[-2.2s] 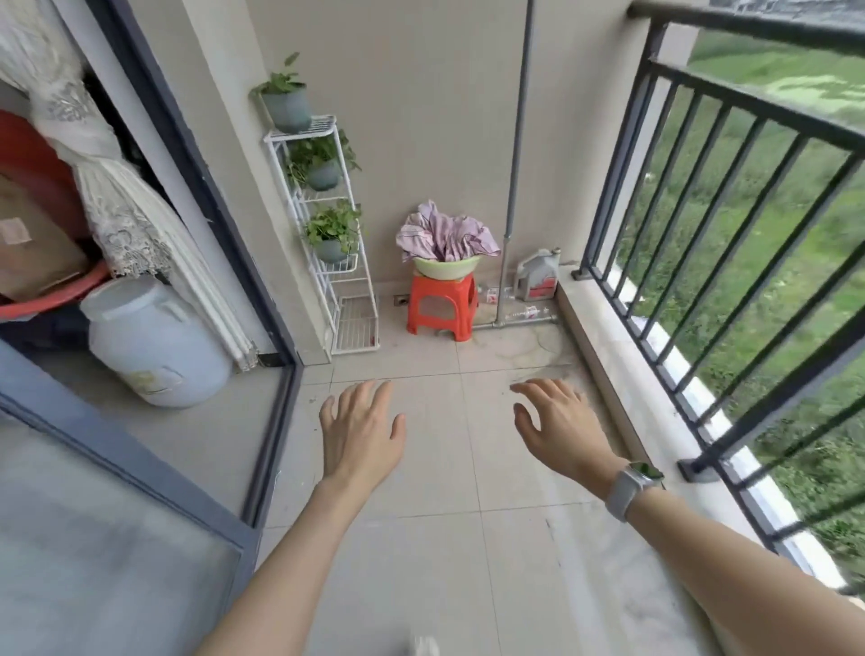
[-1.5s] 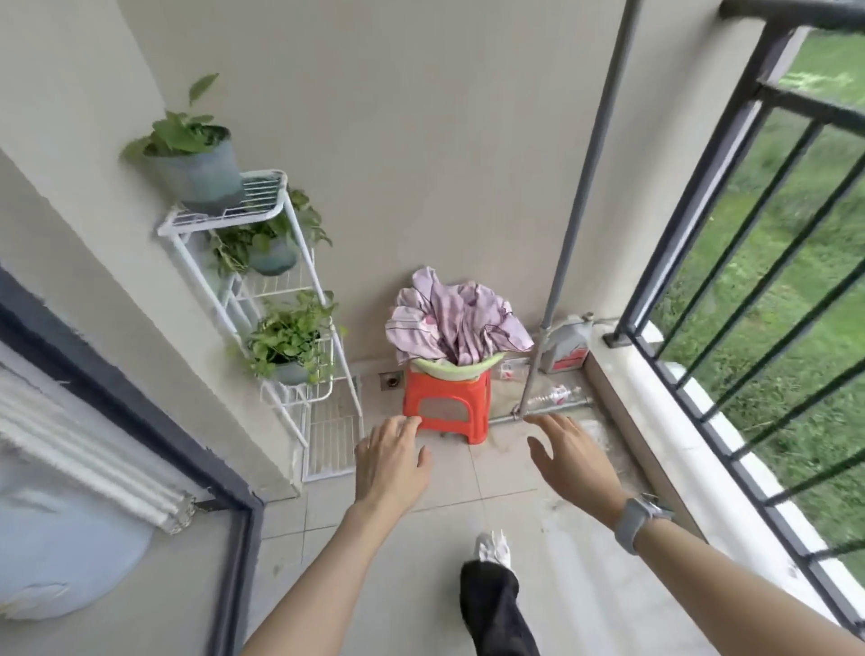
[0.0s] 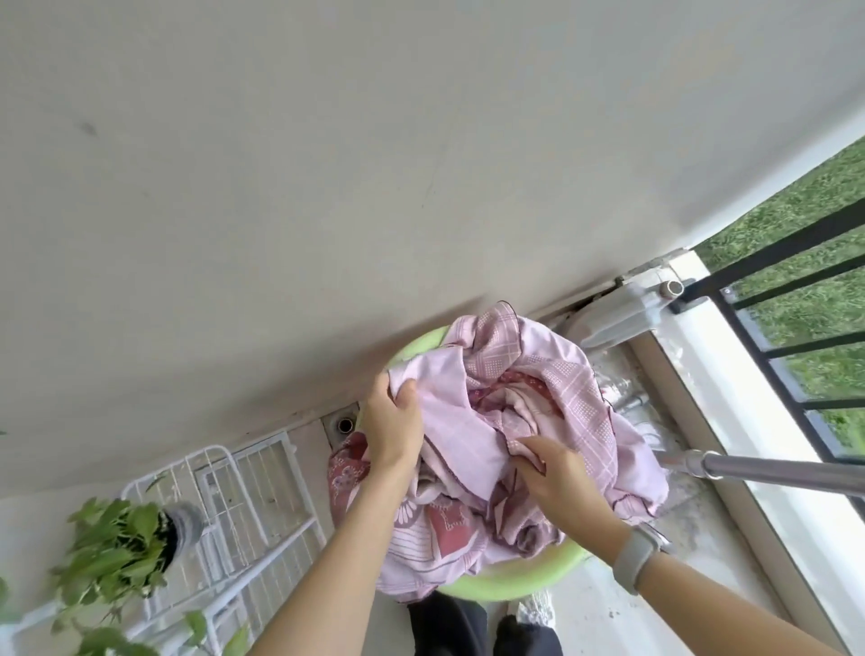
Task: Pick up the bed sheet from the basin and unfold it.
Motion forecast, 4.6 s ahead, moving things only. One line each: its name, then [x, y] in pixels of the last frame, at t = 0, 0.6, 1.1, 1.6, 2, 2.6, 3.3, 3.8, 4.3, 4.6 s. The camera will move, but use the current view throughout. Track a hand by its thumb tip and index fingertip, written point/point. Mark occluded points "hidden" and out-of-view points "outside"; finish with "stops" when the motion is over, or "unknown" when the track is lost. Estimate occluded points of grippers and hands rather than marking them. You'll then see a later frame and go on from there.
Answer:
pink floral bed sheet: [493, 440] [668, 456] hidden hidden hidden hidden hidden hidden hidden hidden
right hand: [518, 458]/[511, 459] outside unknown

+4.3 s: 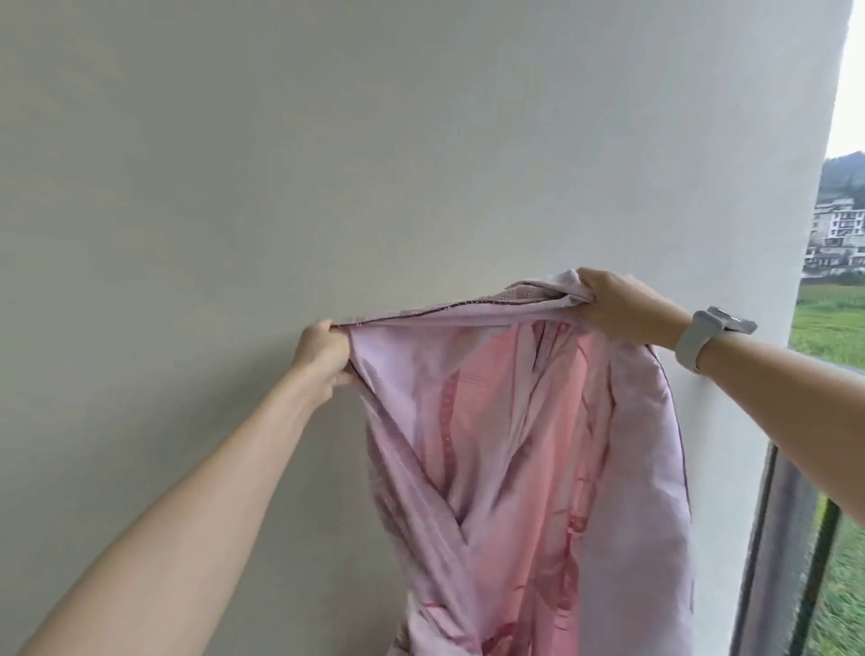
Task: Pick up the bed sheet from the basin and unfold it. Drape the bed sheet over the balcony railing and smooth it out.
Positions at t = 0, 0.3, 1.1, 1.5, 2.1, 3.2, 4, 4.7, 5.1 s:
pink floral bed sheet: [527, 473] [559, 507] [470, 633] [478, 625] [697, 256] hidden hidden hidden hidden
left hand: [344, 340]/[361, 328] [423, 433]/[400, 401] [440, 524]/[422, 506] [409, 526]/[420, 529] [615, 50]/[597, 88] unknown
right hand: [554, 312]/[583, 306] [590, 345]/[584, 331] [508, 451]/[492, 445] [513, 500]/[501, 456] [802, 35]/[826, 23] unknown

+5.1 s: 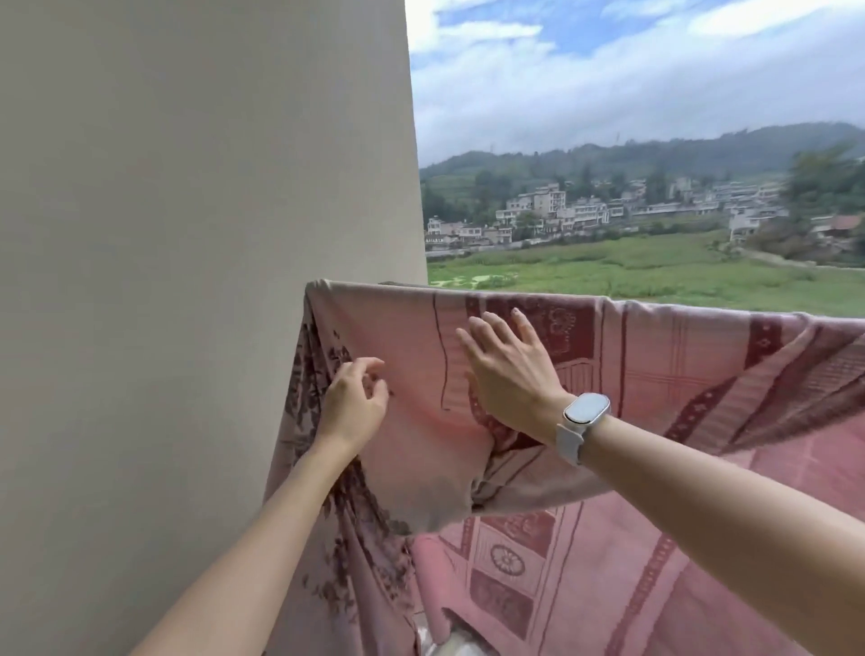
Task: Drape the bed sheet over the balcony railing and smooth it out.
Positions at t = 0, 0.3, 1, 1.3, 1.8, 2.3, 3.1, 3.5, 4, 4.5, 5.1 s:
pink floral bed sheet: [507, 473] [424, 435] [363, 375] [347, 336] [495, 352] [614, 408] [414, 398] [384, 387] [499, 394] [482, 403] [453, 375]
left hand: [381, 377]/[384, 360] [293, 366]/[296, 358] [301, 316]/[302, 321] [297, 237]/[297, 245] [476, 207]/[482, 207] [717, 276]/[692, 297] [324, 304]/[310, 274] [293, 274]/[300, 279] [426, 258]/[433, 265] [423, 256]/[428, 260] [340, 227]/[344, 219]
right hand: [471, 365]/[457, 318] [366, 344]/[358, 308] [330, 278]/[331, 282] [356, 220]/[356, 222] [573, 186]/[577, 187] [828, 266]/[830, 269] [356, 293]/[369, 267] [360, 265]/[367, 268] [572, 243]/[580, 243] [417, 296]/[430, 278] [464, 208]/[475, 207]

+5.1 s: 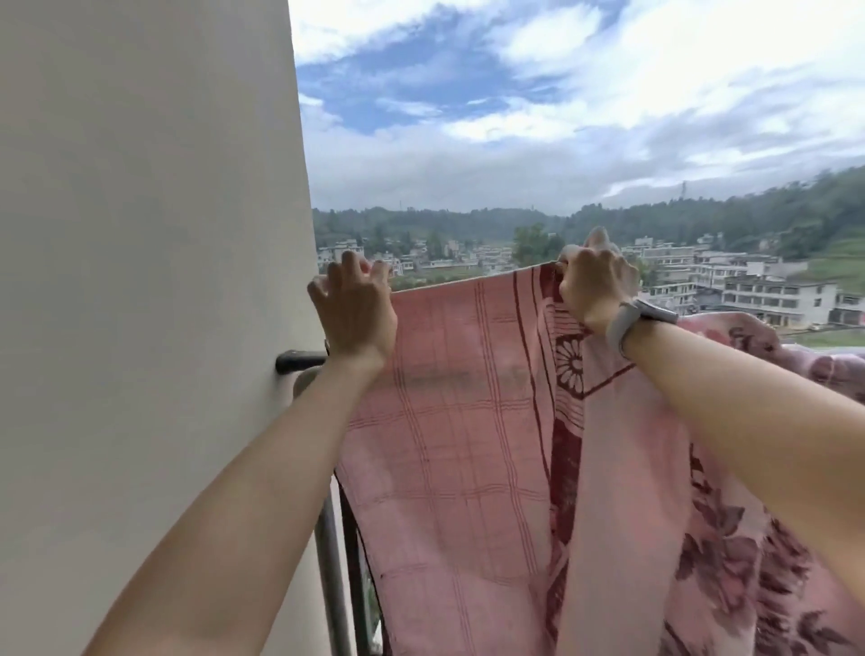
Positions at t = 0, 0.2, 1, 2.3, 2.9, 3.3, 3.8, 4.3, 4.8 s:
pink floral bed sheet: [588, 473] [594, 501] [560, 424] [515, 492] [526, 540] [609, 544] [860, 509] outside outside
left hand: [380, 280]/[378, 269] [464, 385]/[445, 367] [411, 251]/[413, 239] [298, 316]/[317, 328] [263, 386]/[248, 372] [603, 395]/[597, 355] outside outside outside
right hand: [578, 258]/[576, 257] [580, 322]/[573, 329] [557, 266]/[560, 285] [542, 286]/[540, 292] [495, 356]/[485, 353] [713, 375]/[691, 346] outside outside outside

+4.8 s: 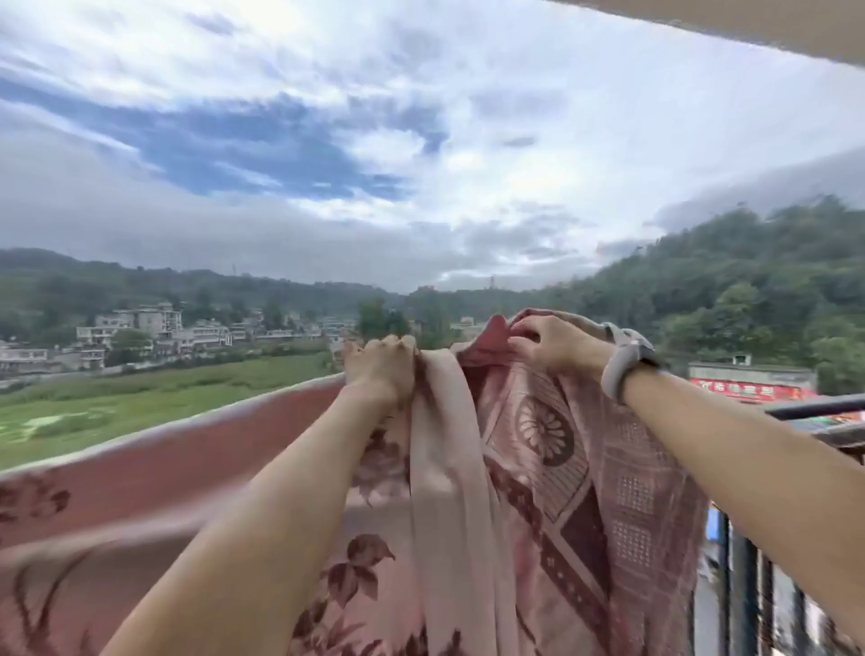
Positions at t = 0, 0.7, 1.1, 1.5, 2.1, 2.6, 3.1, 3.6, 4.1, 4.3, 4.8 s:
pink floral bed sheet: [392, 507] outside [705, 521] [698, 379] [833, 520] outside outside [780, 601] [749, 587] [752, 643] [752, 643]
left hand: [407, 357]/[406, 361] [576, 482]/[573, 477] [597, 334]/[592, 328] [660, 316]/[614, 298] [769, 406]/[740, 416] outside outside outside outside outside outside
right hand: [509, 336]/[509, 333] [686, 507]/[672, 462] [712, 345]/[713, 344] [755, 274]/[734, 265] [830, 416]/[780, 412] [862, 424]/[850, 422] outside outside outside outside outside

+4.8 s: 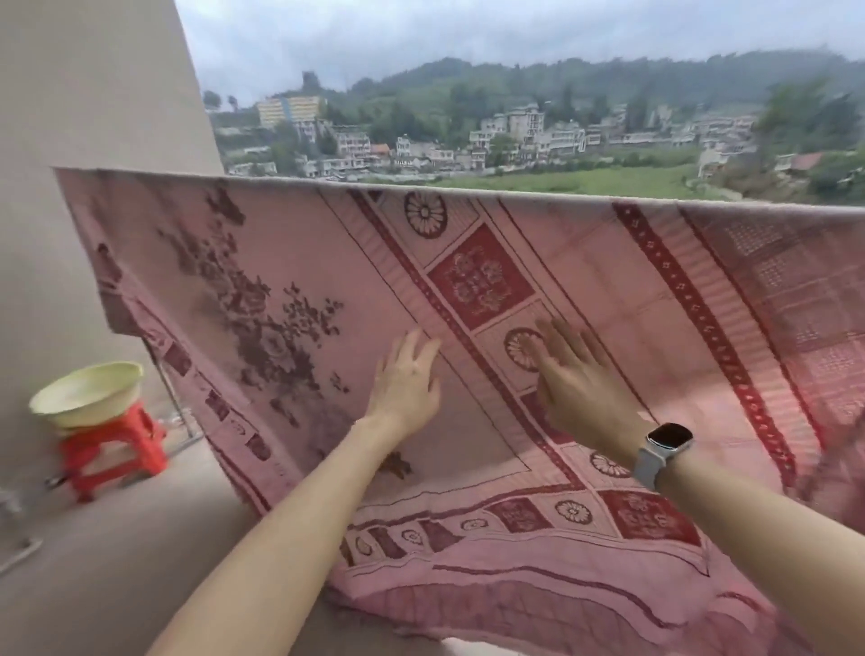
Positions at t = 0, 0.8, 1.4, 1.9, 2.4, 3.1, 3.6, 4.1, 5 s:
pink floral bed sheet: [466, 392] [466, 392] [466, 392] [466, 392] [113, 233] [55, 221] [27, 198] [91, 154] [75, 194]
left hand: [433, 374]/[437, 331] [4, 411]/[2, 392] [13, 333]/[15, 325] [30, 285]/[36, 282] [74, 235]/[74, 234] [38, 206]/[37, 210] [3, 145]/[6, 136] [53, 95]/[54, 97] [61, 152]/[68, 143]
right hand: [548, 376]/[524, 331] [120, 388]/[117, 376] [88, 319]/[87, 310] [65, 285]/[68, 275] [77, 242]/[76, 231] [44, 233]/[51, 210] [32, 154]/[38, 153] [57, 90]/[54, 80] [57, 163]/[59, 163]

